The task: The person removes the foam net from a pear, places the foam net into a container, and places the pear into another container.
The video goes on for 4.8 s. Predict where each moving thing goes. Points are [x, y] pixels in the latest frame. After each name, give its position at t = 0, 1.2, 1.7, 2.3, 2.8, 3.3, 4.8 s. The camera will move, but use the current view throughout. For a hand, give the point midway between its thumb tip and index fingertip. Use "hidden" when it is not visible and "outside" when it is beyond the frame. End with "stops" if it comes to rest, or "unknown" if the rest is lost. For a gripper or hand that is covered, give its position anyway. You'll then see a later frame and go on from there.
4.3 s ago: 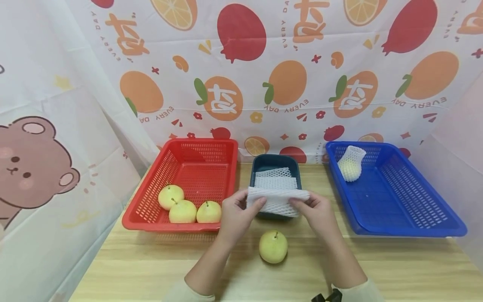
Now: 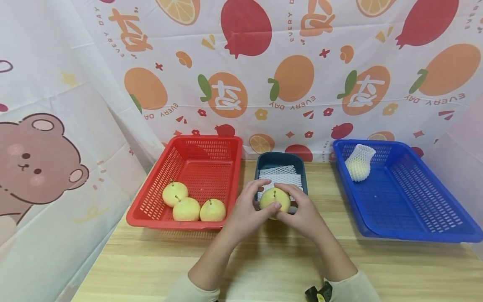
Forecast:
yellow pear: [275, 202] [247, 190] [203, 183] [207, 191] stops
left hand: [264, 193] [239, 184] [195, 179] [195, 188] [212, 180] [259, 202] [263, 222]
right hand: [260, 198] [236, 194] [210, 228] [211, 229] [213, 225] [263, 200] unknown

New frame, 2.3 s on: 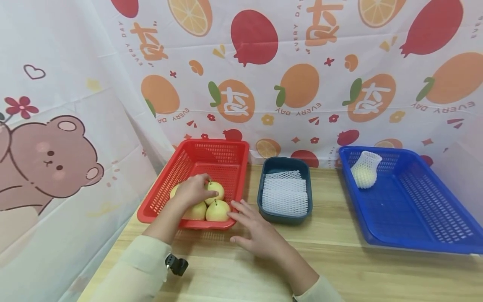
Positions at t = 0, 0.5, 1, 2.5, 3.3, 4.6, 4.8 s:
white foam net: [366, 167] [366, 167] [366, 167] hidden [377, 156] [294, 242] [291, 243]
yellow pear: [365, 176] [365, 176] [365, 176] hidden [376, 164] [294, 250] [291, 250]
left hand: [201, 188] [218, 181] [263, 204] [267, 224] [269, 224] [279, 234] [278, 235]
right hand: [215, 228] [217, 224] [267, 202] unknown

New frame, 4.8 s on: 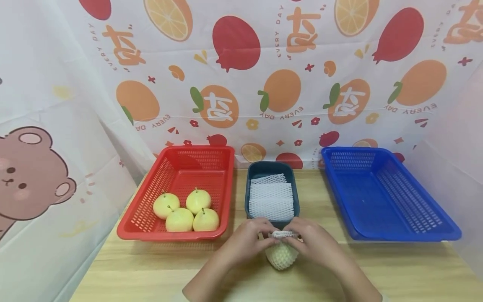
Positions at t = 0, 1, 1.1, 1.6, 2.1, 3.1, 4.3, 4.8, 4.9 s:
white foam net: [281, 247] [283, 241] [283, 242] [287, 232] [278, 221] [278, 207] [269, 173] stops
left hand: [268, 241] [272, 237] [272, 237] [275, 234] [260, 216] [254, 203] [275, 246] stops
right hand: [269, 239] [270, 232] [268, 231] [263, 239] [263, 229] [284, 208] [272, 170] [270, 167] [267, 169]

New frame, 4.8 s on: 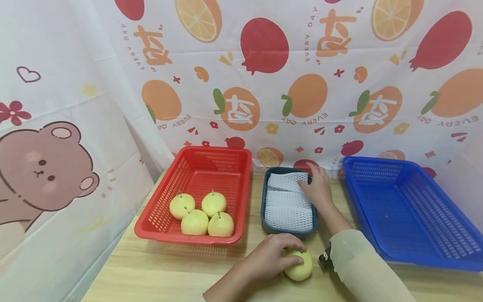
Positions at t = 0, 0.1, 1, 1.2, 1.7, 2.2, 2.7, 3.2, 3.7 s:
yellow pear: [298, 264] [298, 264] [300, 263] [301, 260] [283, 233] [280, 232] [281, 218] [259, 186] [232, 179]
left hand: [294, 257] [294, 256] [295, 250] [293, 247] [272, 220] [267, 213] [273, 212] [250, 183] [224, 175]
right hand: [289, 172] [286, 175] [299, 191] [300, 196] [274, 224] [263, 229] [265, 218] [265, 214] [263, 220]

